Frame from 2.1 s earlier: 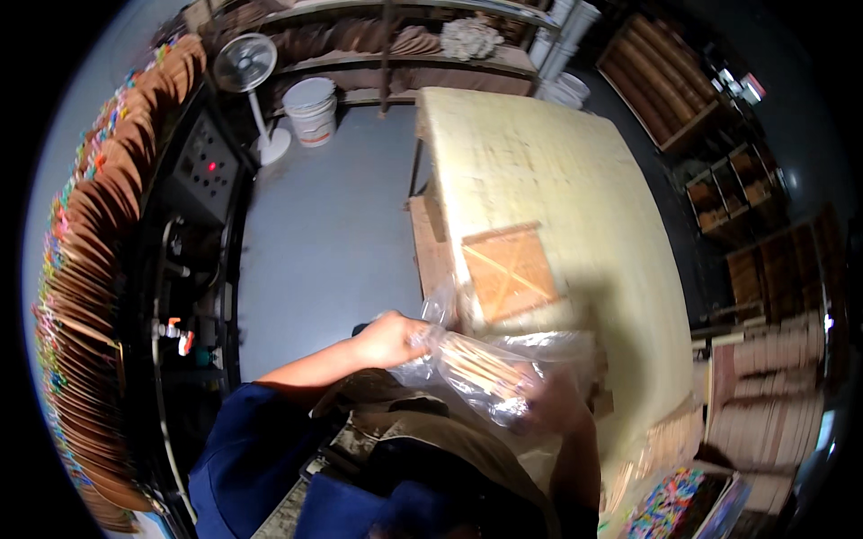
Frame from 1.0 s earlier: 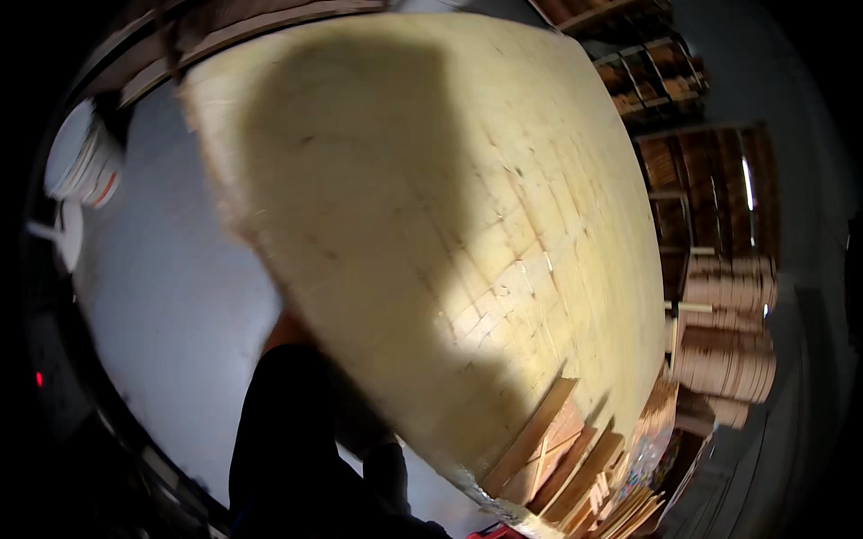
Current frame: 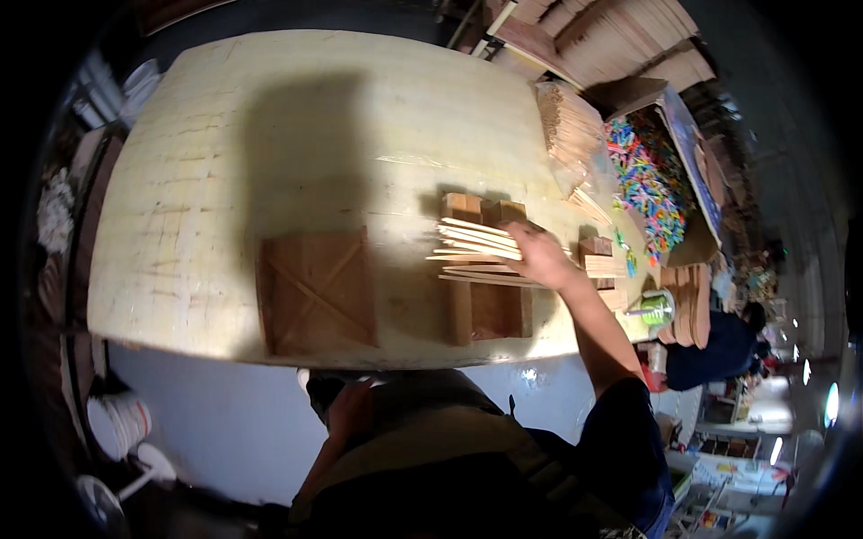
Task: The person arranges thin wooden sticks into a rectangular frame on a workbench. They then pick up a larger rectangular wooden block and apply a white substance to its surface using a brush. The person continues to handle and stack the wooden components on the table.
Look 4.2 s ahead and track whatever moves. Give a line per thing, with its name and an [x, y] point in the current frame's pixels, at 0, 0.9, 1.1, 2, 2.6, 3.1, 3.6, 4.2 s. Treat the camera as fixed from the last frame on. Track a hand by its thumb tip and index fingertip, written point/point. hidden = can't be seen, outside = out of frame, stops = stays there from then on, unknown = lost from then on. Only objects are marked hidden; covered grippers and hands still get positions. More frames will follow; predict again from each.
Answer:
flat block of aligned wooden sticks: hidden [494, 292] [478, 306] stops
left hand: [365, 395]/[369, 380] [481, 312]/[492, 296] [475, 312]/[482, 300] [471, 313]/[478, 307] [476, 311]/[482, 303] stops
right hand: [505, 270]/[508, 230] [536, 291]/[526, 297] [529, 294]/[522, 300] [533, 289]/[521, 293] [533, 290]/[529, 297] [531, 283]/[525, 286] stops

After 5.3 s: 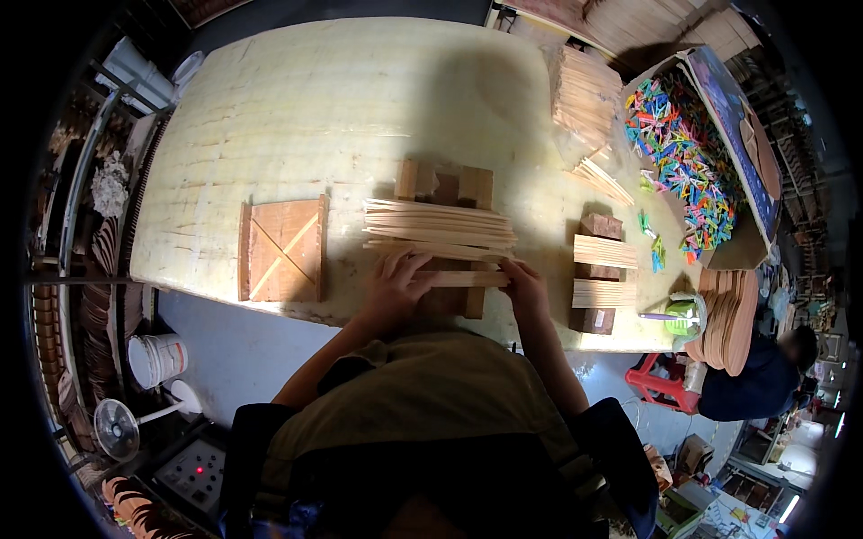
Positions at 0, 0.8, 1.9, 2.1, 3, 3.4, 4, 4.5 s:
left hand: [425, 289]/[436, 272] [424, 290]/[437, 271] [429, 288]/[436, 259] [428, 287]/[434, 257] [433, 297]/[451, 275] [427, 296]/[453, 283] stops
right hand: [506, 261]/[499, 260] [505, 258]/[495, 259] [513, 257]/[507, 259] [514, 252]/[507, 256] [515, 287]/[506, 270] [510, 294]/[501, 279] [510, 286]/[503, 281] [511, 279]/[504, 278]

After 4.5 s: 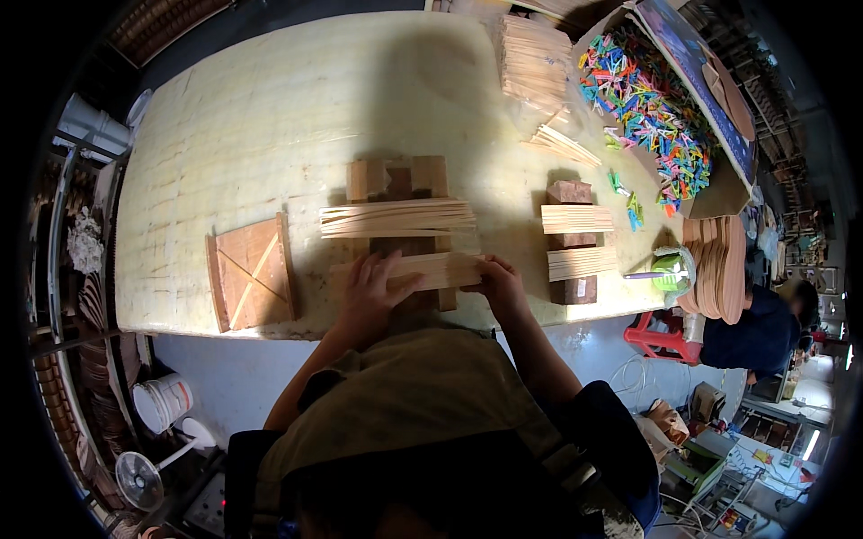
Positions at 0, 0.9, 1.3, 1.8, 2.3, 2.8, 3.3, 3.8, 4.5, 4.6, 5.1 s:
flat block of aligned wooden sticks: [407, 272] [406, 275] [408, 288] stops
left hand: [401, 296]/[421, 277] [397, 292]/[412, 265] [399, 303]/[412, 273] [321, 278]/[314, 248] [396, 310]/[377, 258] [406, 314]/[405, 270] [395, 269]/[391, 235] [385, 252]/[391, 246] [378, 256]/[389, 245] stops
right hand: [482, 263]/[475, 263] [475, 238]/[467, 240] [472, 229]/[460, 233] [511, 249]/[492, 225] [515, 249]/[500, 228] [515, 246]/[499, 230] [467, 224]/[460, 231] [470, 228]/[470, 237] [472, 212]/[465, 221] [470, 215]/[466, 226] [470, 222]/[466, 229]

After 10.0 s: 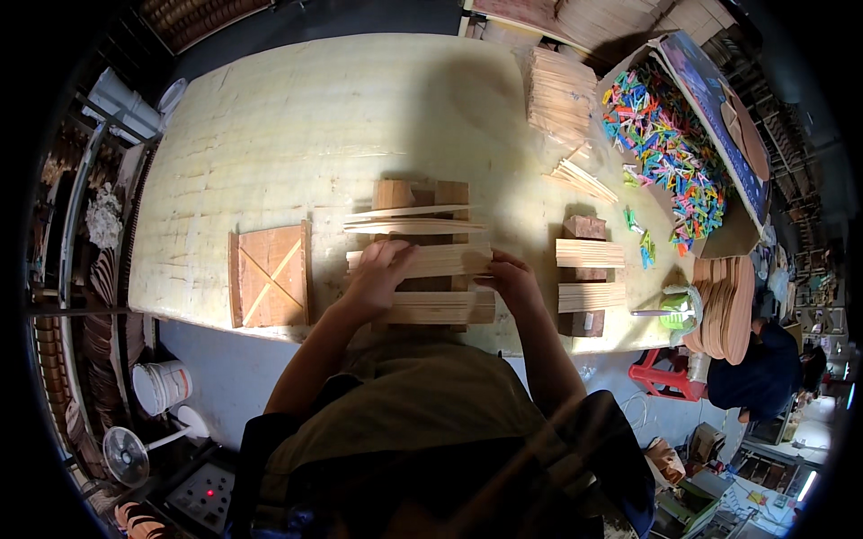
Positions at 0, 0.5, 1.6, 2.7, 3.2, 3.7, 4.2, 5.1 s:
loose bunch of thin wooden sticks: [414, 221] [414, 221] [408, 211] [462, 149] stops
flat block of aligned wooden sticks: [422, 307] [422, 307] [422, 307] [422, 307] [423, 306] [423, 302] [434, 300] [618, 301]
flat block of aligned wooden sticks: [419, 260] [421, 261] [418, 260] [422, 231] stops
purple and white toothbrush: [657, 313] [657, 313] [657, 313] [657, 313] [657, 313] [657, 313] [657, 313] [700, 336]
left hand: [391, 276]/[417, 248] [390, 277]/[417, 249] [400, 274]/[415, 249] [308, 226]/[330, 208] [351, 274]/[342, 244] [420, 321]/[427, 286] [419, 313]/[422, 291] [606, 295]/[601, 300]
right hand: [493, 264]/[482, 252] [497, 258]/[488, 249] [428, 216]/[426, 191] [538, 232]/[518, 216] [537, 283]/[523, 257] [437, 323]/[471, 281] [515, 311]/[559, 287] [683, 352]/[681, 345]

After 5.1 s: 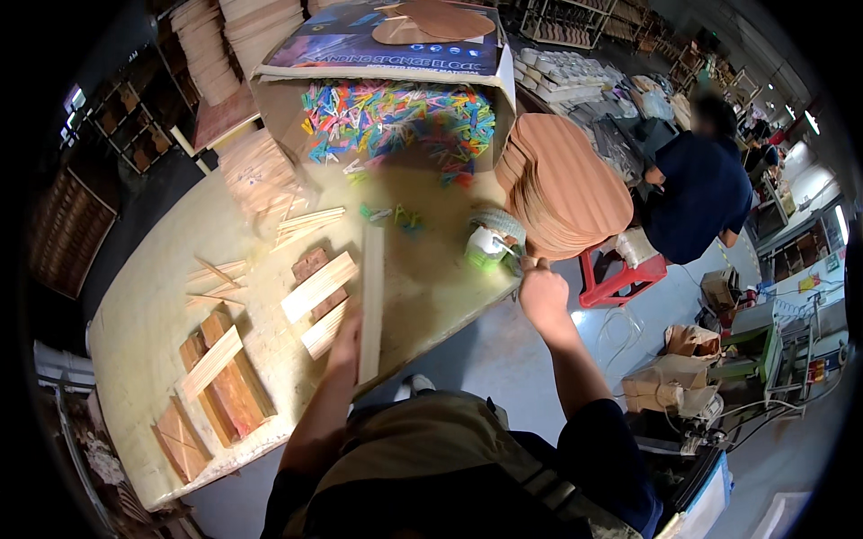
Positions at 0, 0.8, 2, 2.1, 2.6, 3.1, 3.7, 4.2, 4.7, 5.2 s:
flat block of aligned wooden sticks: [371, 305] [424, 284] [445, 291] [441, 287] [434, 290] [437, 298] [423, 290] [411, 288] stops
purple and white toothbrush: [512, 252] [508, 252] [515, 240] [483, 277] [512, 249] [509, 230] [460, 281] [509, 247] [456, 291] [460, 282]
left hand: [357, 309]/[372, 311] [408, 275]/[433, 281] [430, 279]/[465, 292] [427, 278]/[462, 291] [416, 281]/[450, 291] [417, 292]/[448, 301] [409, 285]/[439, 295] [400, 280]/[427, 287] [402, 265]/[431, 269] [398, 268]/[434, 273]
right hand: [530, 277]/[527, 270] [509, 259]/[506, 258] [525, 267]/[524, 259] [514, 280]/[513, 270] [520, 270]/[519, 261] [517, 257]/[516, 247] [500, 280]/[498, 273] [510, 253]/[517, 256] [481, 309]/[478, 298] [489, 302]/[483, 292]

